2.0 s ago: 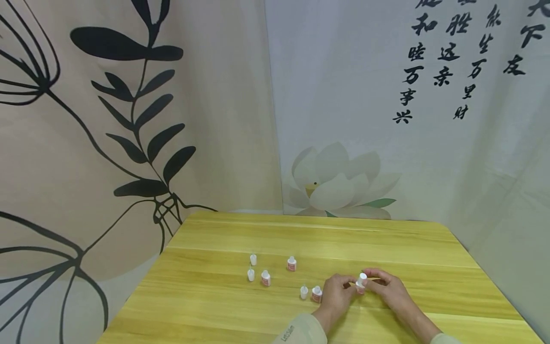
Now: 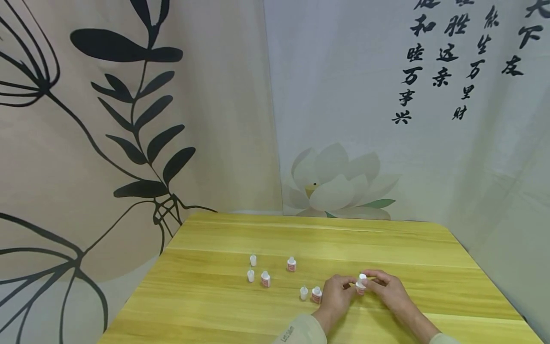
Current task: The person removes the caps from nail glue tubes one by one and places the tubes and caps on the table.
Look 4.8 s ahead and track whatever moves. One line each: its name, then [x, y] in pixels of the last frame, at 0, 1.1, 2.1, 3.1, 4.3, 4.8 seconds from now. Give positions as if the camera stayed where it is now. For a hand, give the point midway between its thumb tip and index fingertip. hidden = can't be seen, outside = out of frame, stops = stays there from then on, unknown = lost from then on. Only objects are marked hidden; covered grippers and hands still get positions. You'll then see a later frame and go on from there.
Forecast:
white nail glue cap with brush: [363, 278] [363, 276] [366, 271] [370, 271] [374, 272] [375, 272]
right hand: [356, 275] [357, 274] [359, 267] [364, 265] [369, 266] [371, 266]

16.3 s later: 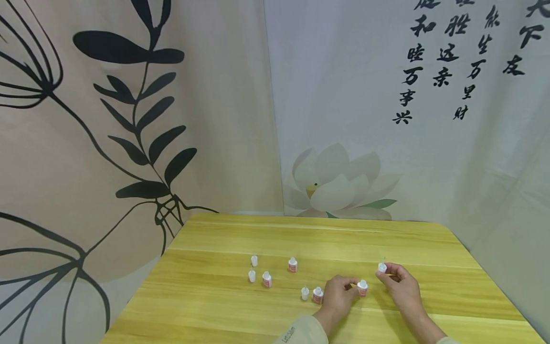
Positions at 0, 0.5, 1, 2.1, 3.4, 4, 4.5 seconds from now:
white nail glue cap with brush: [382, 268] [382, 269] [382, 272] [378, 281] [375, 285] stops
right hand: [374, 269] [373, 269] [374, 273] [371, 282] [369, 287] stops

